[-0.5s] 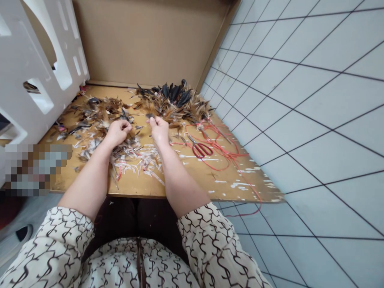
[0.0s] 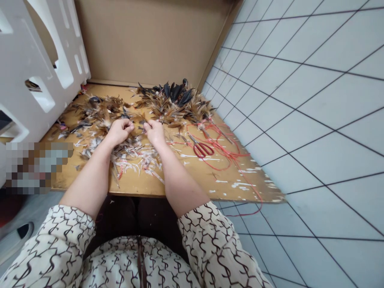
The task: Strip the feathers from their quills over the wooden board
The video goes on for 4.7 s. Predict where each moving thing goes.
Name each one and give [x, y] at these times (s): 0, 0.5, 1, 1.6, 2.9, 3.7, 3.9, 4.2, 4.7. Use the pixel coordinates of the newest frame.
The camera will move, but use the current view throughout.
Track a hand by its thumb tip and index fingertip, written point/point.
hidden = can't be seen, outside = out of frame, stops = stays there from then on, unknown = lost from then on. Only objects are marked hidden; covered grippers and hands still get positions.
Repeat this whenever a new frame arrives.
small bunch of brown feathers: [142, 120] [144, 121] [140, 121] [132, 122] [145, 119] [146, 120] [146, 119] [144, 121] [143, 121]
left hand: [133, 128]/[132, 130] [138, 131]/[134, 129] [146, 131]/[138, 127] [140, 127]/[136, 126] [130, 138]/[132, 139] [136, 137]/[136, 138] [135, 127]/[133, 128] [142, 125]/[135, 127] [142, 128]/[139, 130]

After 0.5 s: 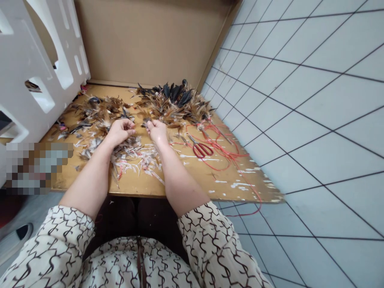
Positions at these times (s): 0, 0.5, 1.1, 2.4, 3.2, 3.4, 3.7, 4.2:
small bunch of brown feathers: [144, 122] [139, 121] [132, 123] [145, 120] [145, 120] [146, 119] [144, 121] [142, 121]
left hand: [138, 131]/[133, 129] [145, 131]/[138, 127] [140, 128]/[135, 126] [130, 139]/[131, 140] [135, 137]/[136, 138] [135, 127]/[132, 128] [141, 126]/[135, 127] [142, 129]/[138, 131]
right hand: [146, 121]/[146, 127] [141, 123]/[142, 130] [137, 126]/[138, 133] [145, 123]/[144, 126] [144, 123]/[143, 126] [145, 122]/[143, 125] [142, 123]/[141, 126] [140, 123]/[142, 129]

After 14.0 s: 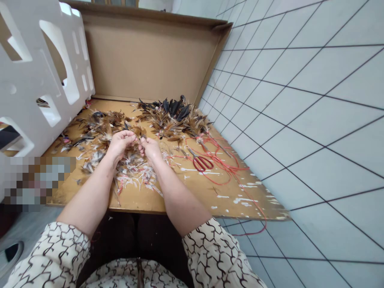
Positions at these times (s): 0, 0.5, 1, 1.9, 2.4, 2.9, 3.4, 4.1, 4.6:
small bunch of brown feathers: [139, 134] [136, 135] [146, 129] [140, 134] [130, 138] [128, 137] [130, 138] [132, 138] [152, 131]
left hand: [138, 138]/[134, 136] [133, 134]/[129, 134] [138, 147]/[138, 147] [145, 148]/[140, 143] [143, 144]/[135, 144] [140, 143]/[131, 146] [140, 145]/[133, 147] [142, 146]/[135, 147] [143, 141]/[138, 140]
right hand: [140, 137]/[139, 143] [138, 138]/[139, 144] [145, 133]/[145, 140] [141, 136]/[144, 142] [133, 147]/[136, 149] [130, 147]/[134, 153] [130, 151]/[132, 154] [130, 153]/[135, 154] [142, 134]/[145, 137]

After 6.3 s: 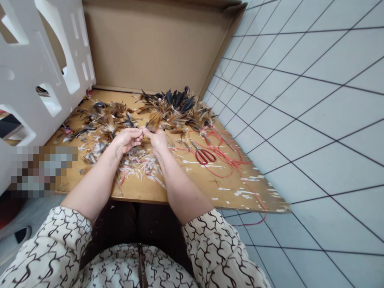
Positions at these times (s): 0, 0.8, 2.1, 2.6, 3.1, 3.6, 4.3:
small bunch of brown feathers: [152, 123] [149, 124] [140, 116] [142, 117] [142, 114] [128, 108] [145, 117]
short piece of red string: hidden hidden hidden [171, 138] [144, 134] [149, 126] [141, 136]
left hand: [146, 132]/[142, 133] [144, 137]/[141, 136] [138, 130]/[135, 130] [140, 130]/[138, 130] [141, 126]/[138, 127] [133, 120]/[129, 122] [145, 129]/[141, 130]
right hand: [139, 126]/[139, 130] [138, 128]/[139, 132] [179, 141]/[177, 140] [172, 139]/[167, 139] [143, 134]/[146, 137] [146, 131]/[151, 134] [138, 138]/[141, 140]

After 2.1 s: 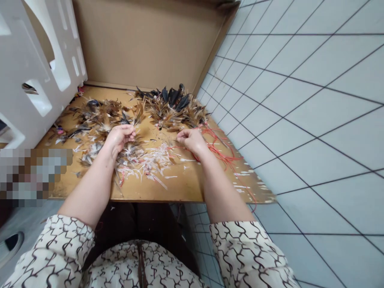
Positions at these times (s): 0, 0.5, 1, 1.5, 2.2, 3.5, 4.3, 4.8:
small bunch of brown feathers: [138, 115] [141, 117] [140, 113] [126, 107] [144, 117] [147, 120] [145, 118] [151, 123]
short piece of red string: hidden [169, 137] [142, 134] [148, 126] [140, 136] [140, 142] [141, 142] [141, 139]
left hand: [136, 130]/[134, 130] [139, 130]/[137, 130] [139, 126]/[137, 127] [131, 120]/[127, 122] [143, 129]/[139, 131] [145, 131]/[140, 132] [142, 129]/[139, 130] [148, 131]/[143, 135]
right hand: [177, 140]/[175, 139] [171, 139]/[165, 138] [141, 134]/[144, 136] [144, 131]/[149, 134] [137, 139]/[140, 141] [136, 141]/[136, 141] [140, 137]/[144, 137] [142, 133]/[146, 135]

